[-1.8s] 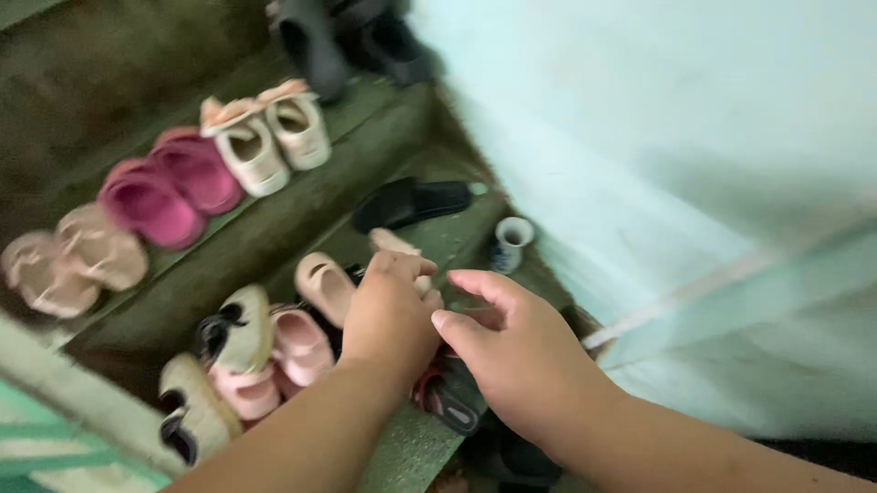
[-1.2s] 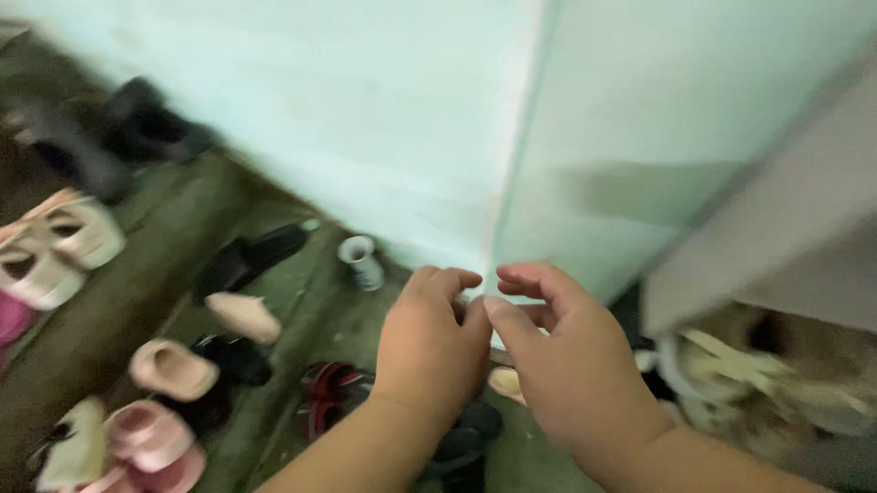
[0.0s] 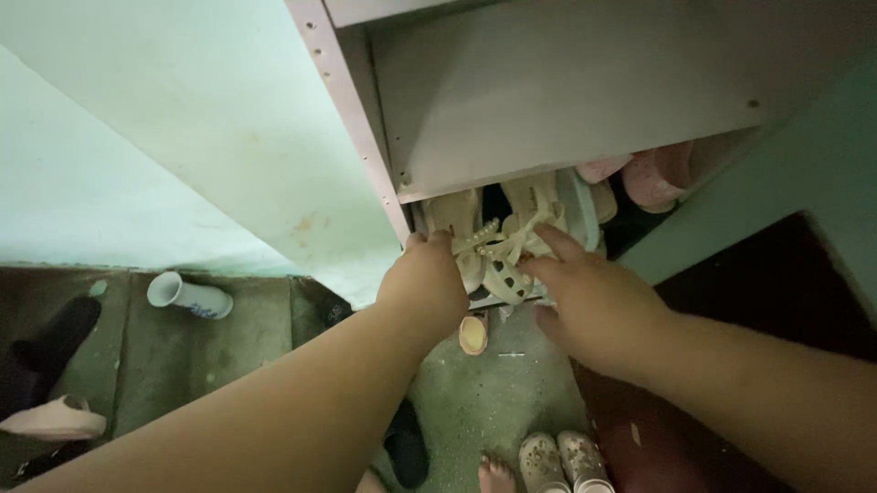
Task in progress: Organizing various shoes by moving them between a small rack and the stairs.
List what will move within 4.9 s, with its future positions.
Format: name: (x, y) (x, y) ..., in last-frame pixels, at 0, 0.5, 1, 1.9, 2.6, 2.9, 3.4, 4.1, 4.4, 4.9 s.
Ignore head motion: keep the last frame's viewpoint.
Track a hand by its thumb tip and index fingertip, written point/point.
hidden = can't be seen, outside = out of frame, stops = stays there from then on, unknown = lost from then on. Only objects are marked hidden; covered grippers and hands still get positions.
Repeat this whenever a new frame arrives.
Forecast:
cream strappy sandal: (456, 233) (449, 229) (454, 246) (374, 370) (40, 486) outside outside outside outside outside
cream strappy sandal: (534, 222) (526, 224) (535, 235) (442, 380) (117, 477) outside outside outside outside outside
left hand: (446, 301)/(435, 245) (461, 284)/(449, 272) (463, 324)/(452, 316) (375, 395)/(366, 374) (159, 488)/(134, 404) outside/(43, 482) outside outside outside outside
right hand: (541, 321)/(522, 264) (540, 299)/(528, 252) (541, 286)/(552, 262) (434, 405)/(455, 369) (175, 471)/(163, 411) outside outside outside outside outside

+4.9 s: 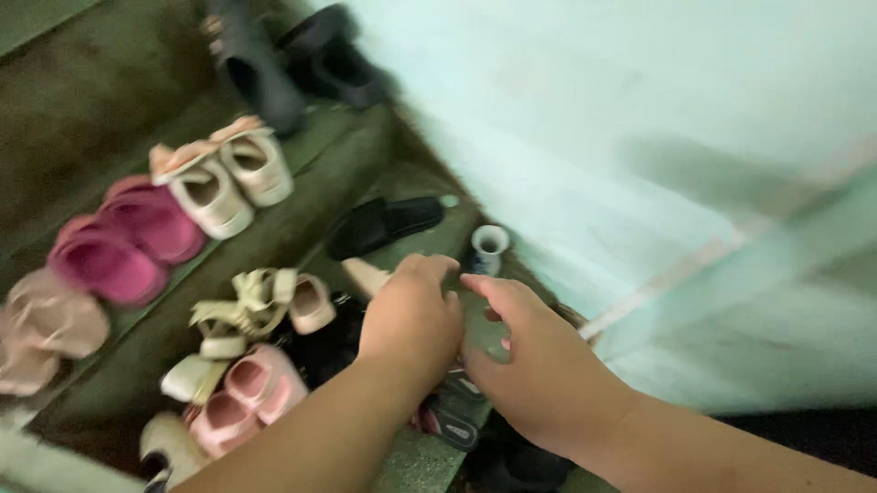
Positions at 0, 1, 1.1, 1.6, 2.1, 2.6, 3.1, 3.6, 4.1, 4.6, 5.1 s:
left hand: (446, 295)/(450, 268) outside outside outside outside outside outside outside outside outside outside
right hand: (464, 355)/(461, 275) outside outside outside outside outside outside outside outside outside outside

